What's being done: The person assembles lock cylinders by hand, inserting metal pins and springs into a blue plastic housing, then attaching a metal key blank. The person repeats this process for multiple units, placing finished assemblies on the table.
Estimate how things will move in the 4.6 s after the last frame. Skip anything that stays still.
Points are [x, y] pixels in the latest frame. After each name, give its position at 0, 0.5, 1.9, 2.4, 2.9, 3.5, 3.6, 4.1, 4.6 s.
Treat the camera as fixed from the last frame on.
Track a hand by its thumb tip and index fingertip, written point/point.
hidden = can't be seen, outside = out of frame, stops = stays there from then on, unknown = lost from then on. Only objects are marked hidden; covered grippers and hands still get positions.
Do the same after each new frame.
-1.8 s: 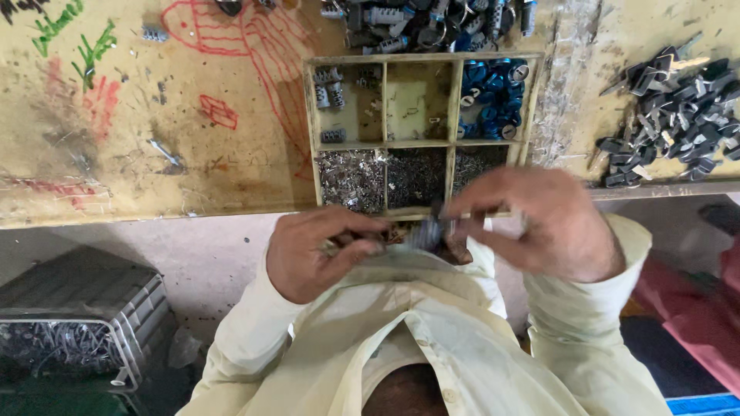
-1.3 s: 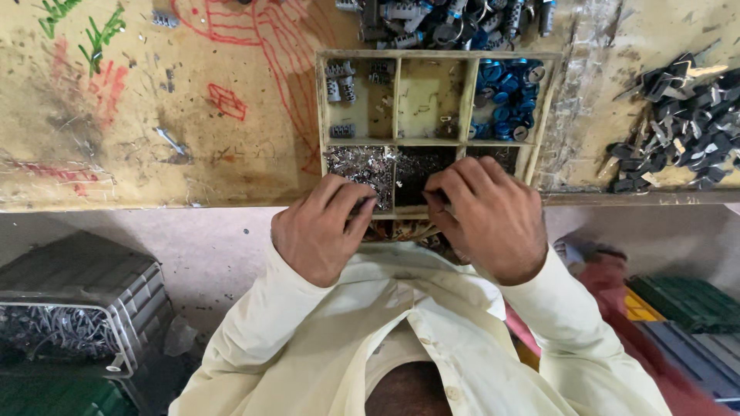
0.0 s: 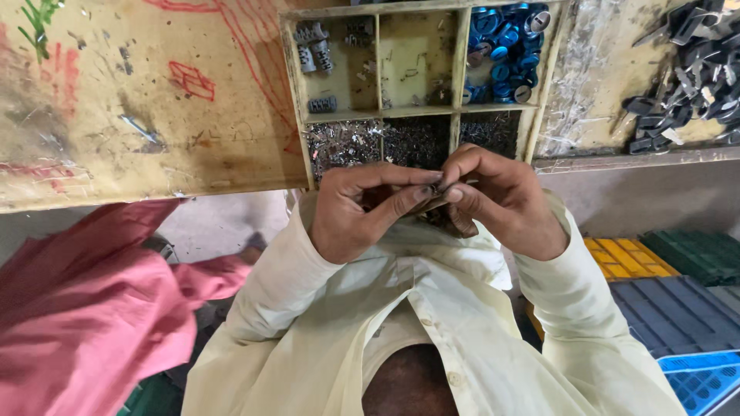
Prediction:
tiny metal lock plate with spring: [437, 188] [436, 191] [455, 199] [472, 180] [467, 171] [467, 178] [465, 174] [460, 176] [452, 181]
left hand: [420, 196]/[431, 178] [422, 195]/[427, 185] [439, 210]/[445, 190] [459, 180]/[482, 179] [450, 177]/[470, 174] [453, 178]/[470, 182] [451, 175]/[471, 180] [445, 179]/[465, 175] [438, 186]/[447, 174]
right hand: [455, 193]/[448, 188] [453, 199]/[448, 192] [488, 173]/[503, 161] [485, 189]/[533, 174] [483, 179]/[517, 170] [477, 183]/[521, 170] [474, 183]/[517, 174] [468, 186]/[513, 171] [456, 191]/[497, 170]

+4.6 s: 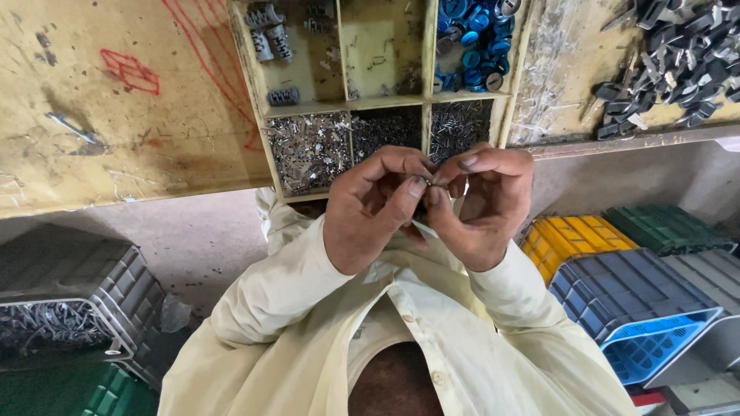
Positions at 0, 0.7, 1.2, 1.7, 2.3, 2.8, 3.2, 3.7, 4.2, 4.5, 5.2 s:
grey slotted lock cylinder: [280, 43] [280, 43] [280, 43] [358, 167] [382, 190] [384, 173] [393, 196] [403, 185] [405, 179] [400, 227] [424, 205]
blue metal lock cap: hidden hidden hidden hidden hidden hidden hidden hidden [420, 180] [412, 230] [448, 209]
tiny metal lock plate with spring: [428, 181] [315, 202] [279, 172] [318, 179] [361, 190] hidden hidden hidden hidden hidden hidden
left hand: [413, 188]/[422, 175] [311, 203]/[322, 200] [271, 180]/[269, 166] [305, 191]/[303, 175] [351, 204]/[342, 191] [368, 202]/[363, 181] [377, 215]/[397, 175] [393, 210]/[404, 167] [392, 199]/[398, 162] [406, 250]/[410, 220] [430, 221]/[440, 193]
right hand: [433, 191]/[474, 169] [341, 199]/[332, 171] [300, 87]/[299, 71] [353, 173]/[354, 147] [391, 194]/[377, 171] [397, 186]/[397, 165] [405, 215]/[412, 206] [476, 112]/[486, 102] [436, 183]/[445, 171] [423, 233]/[424, 220] [651, 61]/[665, 68]

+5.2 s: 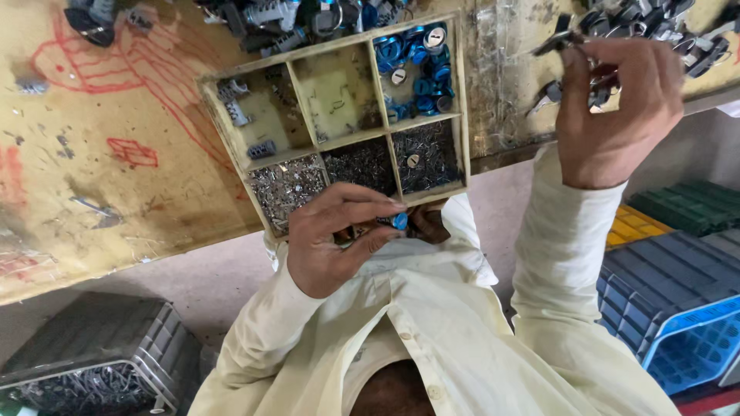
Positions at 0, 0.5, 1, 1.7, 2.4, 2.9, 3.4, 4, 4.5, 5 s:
grey slotted lock cylinder: [387, 220] [395, 216] [395, 206] [506, 138] [518, 98] stops
blue metal lock cap: [400, 221] [405, 216] [406, 202] [452, 154] [507, 98] stops
pair of black-headed keys: [561, 42] [516, 119] [450, 184] [494, 122] [491, 92] stops
left hand: [395, 233]/[396, 207] [397, 230]/[405, 206] [390, 222]/[399, 194] [301, 216]/[287, 198] [286, 209]/[273, 197] [325, 227]/[325, 215] [349, 215]/[352, 199] [351, 222]/[356, 204] stops
right hand: [576, 50]/[590, 53] [542, 118]/[543, 107] [436, 195]/[476, 188] [491, 117]/[499, 101] [358, 188]/[353, 182] [383, 200]/[384, 192] [384, 207]/[382, 195] [384, 212]/[382, 202] [382, 215]/[383, 200] [374, 213]/[377, 198]

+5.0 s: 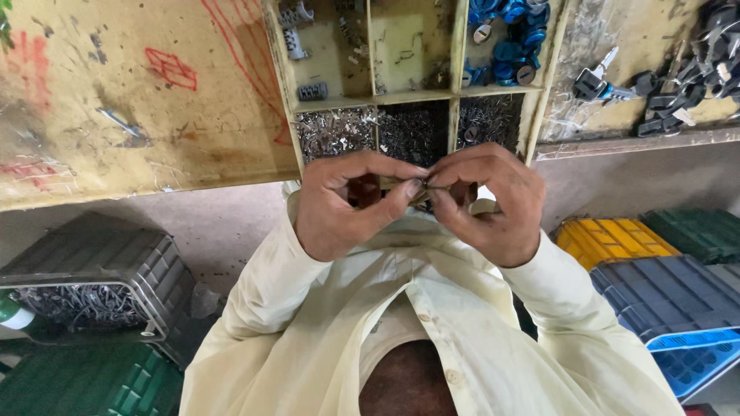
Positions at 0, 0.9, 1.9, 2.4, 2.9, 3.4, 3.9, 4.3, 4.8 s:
grey slotted lock cylinder: [295, 15] [295, 15] [295, 15] [295, 15] [295, 15] [295, 15] [295, 15] [292, 59] [436, 175]
tiny metal lock plate with spring: [423, 183] [413, 166] [443, 193] [450, 173] [447, 174] [411, 192] [310, 185] [279, 162] [396, 190]
left hand: [409, 190]/[417, 176] [397, 182]/[397, 166] [433, 199]/[438, 192] [432, 178]/[446, 180] [429, 179]/[442, 181] [405, 206]/[401, 193] [303, 187]/[311, 181] [279, 175]/[269, 161] [384, 198]/[386, 182]
right hand: [435, 189]/[445, 174] [442, 168]/[435, 144] [483, 167]/[489, 151] [459, 177]/[479, 177] [458, 177]/[474, 173] [425, 202]/[426, 193] [335, 190]/[317, 161] [280, 76]/[265, 60] [427, 178]/[434, 157]

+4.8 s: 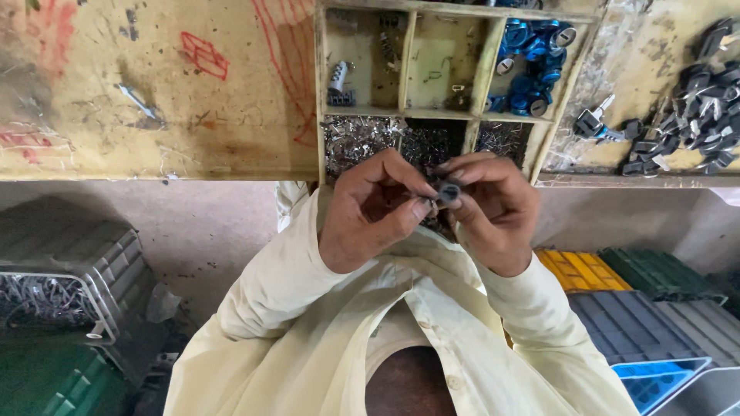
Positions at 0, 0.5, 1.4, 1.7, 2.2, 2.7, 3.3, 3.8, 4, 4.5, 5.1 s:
grey slotted lock cylinder: [614, 136] [614, 136] [614, 136] [614, 136] [614, 136] [614, 136] [614, 136] [614, 136] [579, 165] [483, 243] hidden
blue metal lock cap: [602, 132] [602, 132] [602, 132] [602, 132] [602, 132] [602, 132] [602, 132] [602, 132] [575, 160] [496, 238] hidden
pair of black-headed keys: [591, 121] [591, 121] [591, 121] [591, 121] [591, 121] [591, 121] [591, 121] [591, 121] [605, 149] [521, 217] [450, 241]
grey slotted lock cylinder: [449, 193] [432, 202] [440, 221] [420, 190] [455, 203] [452, 200] [423, 228] [440, 221] [428, 211] [446, 213] [411, 238]
blue metal lock cap: hidden hidden hidden hidden hidden [473, 192] [455, 232] [480, 224] [467, 215] [477, 216] [433, 241]
left hand: [419, 208]/[422, 193] [422, 214]/[410, 198] [430, 238]/[450, 193] [427, 217]/[436, 194] [455, 227]/[471, 197] [455, 220]/[470, 184] [446, 250]/[463, 220] [469, 236]/[482, 210] [454, 227]/[468, 202] [465, 226]/[473, 204] [412, 248]/[407, 234]
right hand: [452, 194]/[463, 175] [450, 202]/[443, 184] [430, 224]/[461, 222] [519, 96]/[531, 81] [523, 79]/[530, 82] [487, 198]/[497, 182] [466, 235]/[478, 214] [583, 139]/[627, 130] [598, 154]/[622, 147] [534, 215]/[562, 204] [448, 265]/[462, 239]

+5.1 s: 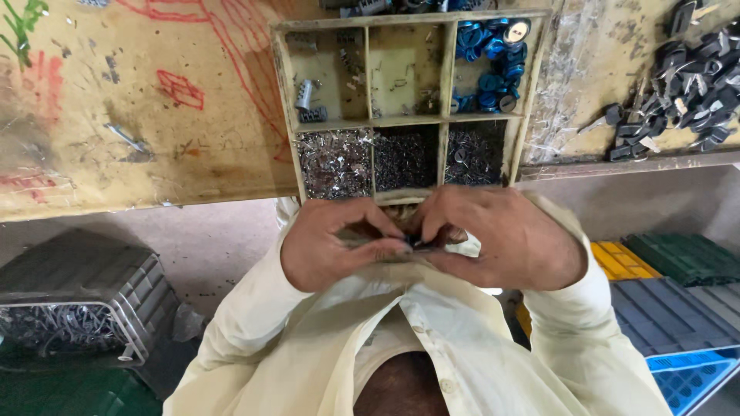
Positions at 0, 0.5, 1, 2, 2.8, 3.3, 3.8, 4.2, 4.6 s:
tiny metal lock plate with spring: hidden hidden [346, 182] [423, 205] [422, 202] [455, 188] [441, 186] [378, 206] [317, 197]
left hand: [395, 251]/[389, 237] [346, 184]/[340, 176] [342, 193]/[335, 176] [409, 209]/[417, 192] [408, 213]/[412, 201] [438, 193]/[450, 193] [427, 191]/[446, 180] [372, 219]/[372, 200] [311, 200]/[309, 189]
right hand: [427, 265]/[435, 238] [401, 167]/[401, 154] [416, 189]/[422, 174] [437, 206]/[442, 197] [475, 177]/[484, 168] [465, 191]/[482, 190] [444, 194]/[463, 195] [399, 219]/[390, 213] [286, 89]/[263, 77]

